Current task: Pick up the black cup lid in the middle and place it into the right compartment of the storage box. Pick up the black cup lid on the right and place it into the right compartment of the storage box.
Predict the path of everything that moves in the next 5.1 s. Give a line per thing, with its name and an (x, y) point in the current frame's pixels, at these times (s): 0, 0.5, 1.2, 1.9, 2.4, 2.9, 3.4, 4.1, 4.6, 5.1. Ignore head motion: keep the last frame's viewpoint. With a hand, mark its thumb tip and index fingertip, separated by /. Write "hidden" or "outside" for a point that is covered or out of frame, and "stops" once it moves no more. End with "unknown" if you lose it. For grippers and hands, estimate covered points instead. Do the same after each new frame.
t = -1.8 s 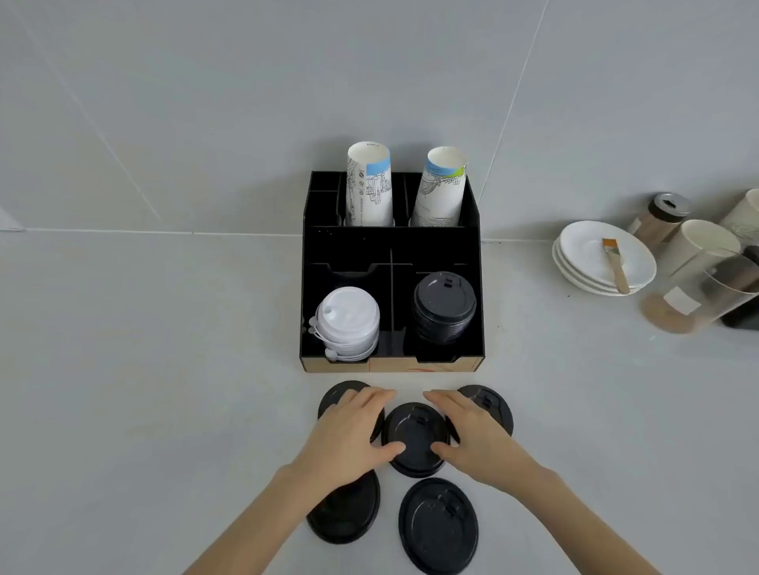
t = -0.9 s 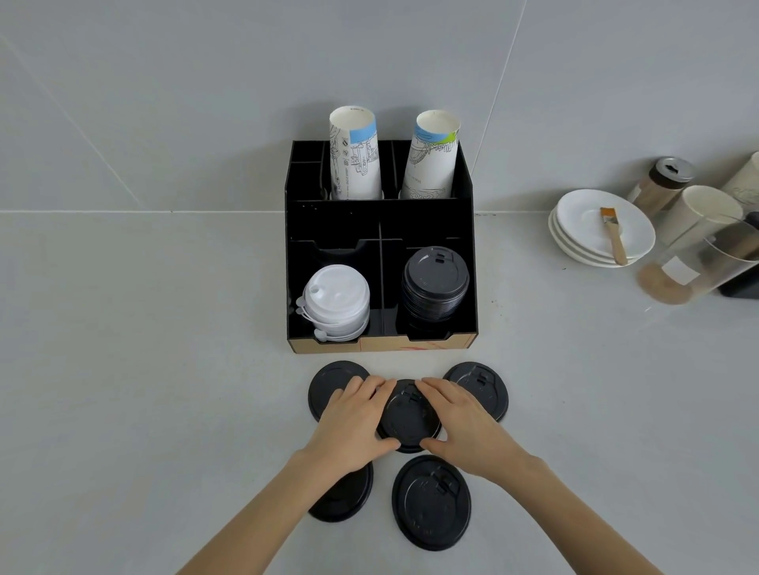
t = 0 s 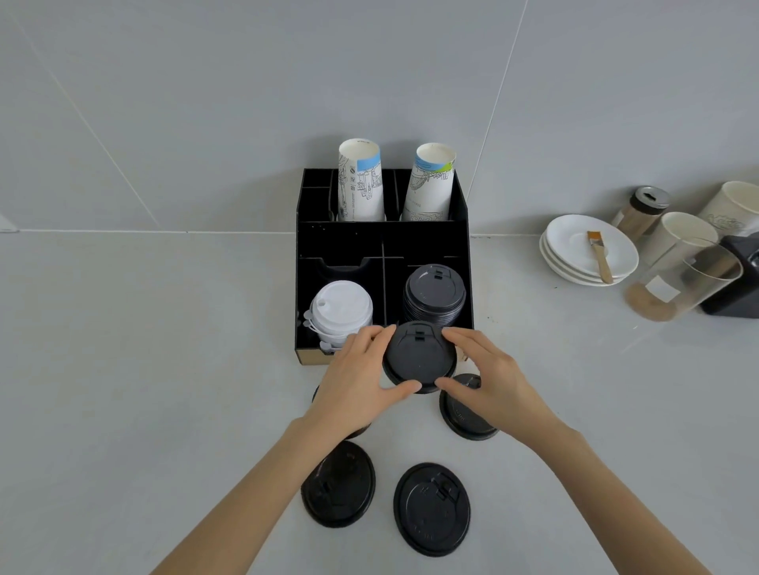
black cup lid: (420, 356) (435, 296) (436, 285) (437, 286) (437, 286) (437, 286) (437, 286) (437, 286) hidden hidden
black cup lid: (468, 408) (468, 408) (468, 408) (468, 408) (468, 408) (474, 404) (462, 402) (443, 344) (438, 283) (438, 284)
left hand: (421, 378)/(397, 316) (432, 320)/(411, 265) (431, 299)/(417, 260) (427, 303)/(418, 265) (448, 363)/(449, 330) (460, 419)/(457, 370) (452, 414)/(448, 367) (432, 357)/(420, 312) (431, 302)/(418, 262) (429, 299)/(419, 263)
right hand: (436, 376)/(440, 326) (449, 318)/(454, 275) (447, 299)/(455, 266) (452, 305)/(459, 270) (479, 370)/(486, 327) (480, 427)/(489, 377) (470, 423)/(476, 376) (457, 362)/(458, 319) (451, 302)/(455, 269) (449, 300)/(454, 269)

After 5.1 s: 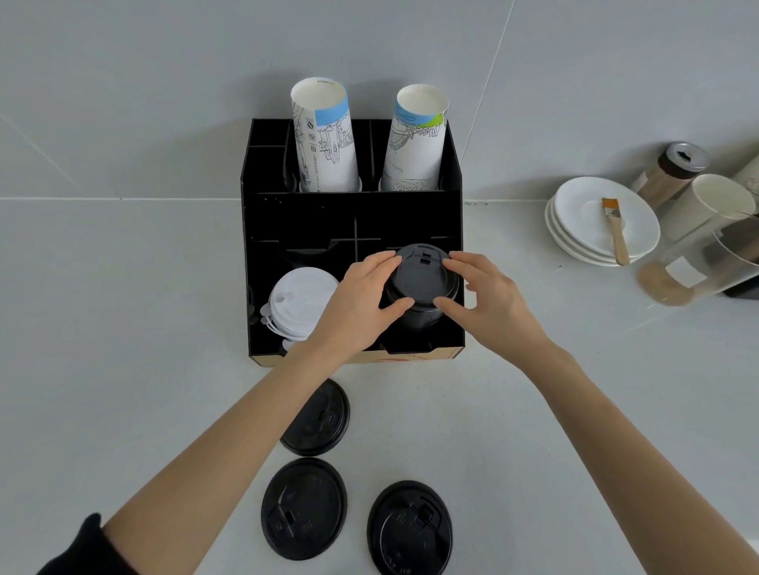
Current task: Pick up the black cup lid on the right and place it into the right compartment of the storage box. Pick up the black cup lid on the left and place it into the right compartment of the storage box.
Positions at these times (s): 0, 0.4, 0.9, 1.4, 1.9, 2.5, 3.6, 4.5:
black cup lid: (315, 416) (315, 416) (315, 416) (315, 416) (309, 417) (319, 413) (400, 369) (421, 271)
left hand: (410, 294)/(399, 248) (407, 301)/(396, 251) (339, 362)/(331, 314) (293, 418)/(280, 371) (305, 422)/(287, 371) (318, 433)/(292, 382) (403, 401)/(378, 320) (424, 298)/(392, 246)
right hand: (435, 297)/(443, 256) (439, 298)/(443, 255) (390, 366)/(385, 319) (344, 430)/(346, 387) (335, 435)/(341, 400) (336, 424)/(346, 382) (416, 340)/(410, 313) (433, 250)/(427, 229)

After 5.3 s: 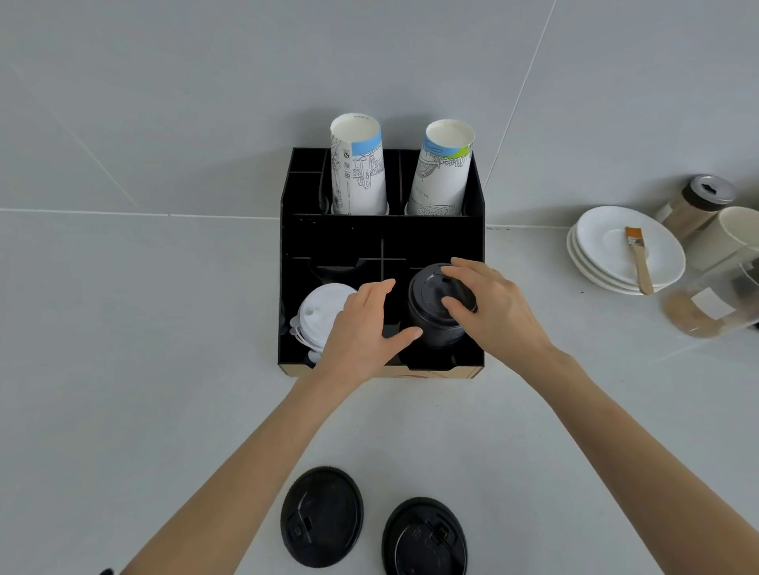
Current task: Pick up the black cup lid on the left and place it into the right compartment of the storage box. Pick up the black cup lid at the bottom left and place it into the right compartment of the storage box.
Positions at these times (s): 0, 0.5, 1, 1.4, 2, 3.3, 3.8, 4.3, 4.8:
black cup lid: (321, 516) (321, 516) (321, 516) (319, 514) (321, 463) (402, 327) (439, 289) (449, 290) (447, 291)
left hand: (419, 326)/(392, 276) (348, 403)/(331, 355) (307, 514)/(289, 458) (301, 545)/(282, 490) (307, 518)/(279, 452) (396, 356)/(381, 281) (423, 311)/(411, 258) (429, 305)/(420, 258) (424, 310)/(416, 259)
right hand: (447, 295)/(442, 264) (394, 391)/(385, 356) (346, 520)/(332, 450) (332, 541)/(306, 465) (319, 496)/(328, 421) (423, 358)/(428, 312) (446, 319)/(461, 281) (451, 315)/(469, 285) (452, 321)/(467, 288)

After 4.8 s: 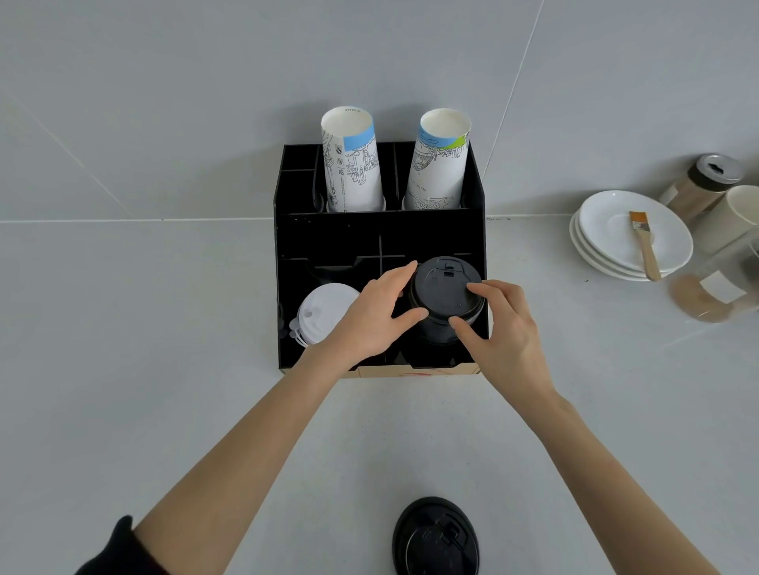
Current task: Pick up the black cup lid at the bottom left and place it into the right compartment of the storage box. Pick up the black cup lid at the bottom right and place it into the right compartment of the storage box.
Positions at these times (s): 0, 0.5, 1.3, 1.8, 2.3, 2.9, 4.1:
black cup lid: (435, 544) (435, 544) (436, 538) (431, 528) (432, 479) (435, 381) (449, 287)
left hand: (425, 307)/(415, 255) (396, 392)/(389, 343) (416, 532)/(409, 477) (412, 535)/(411, 481) (419, 517)/(403, 440) (425, 417)/(402, 342) (447, 314)/(417, 266)
right hand: (454, 317)/(469, 283) (464, 399)/(470, 352) (456, 557)/(469, 517) (454, 531)/(451, 507) (454, 470)/(449, 447) (458, 360)/(453, 341) (468, 285)/(465, 258)

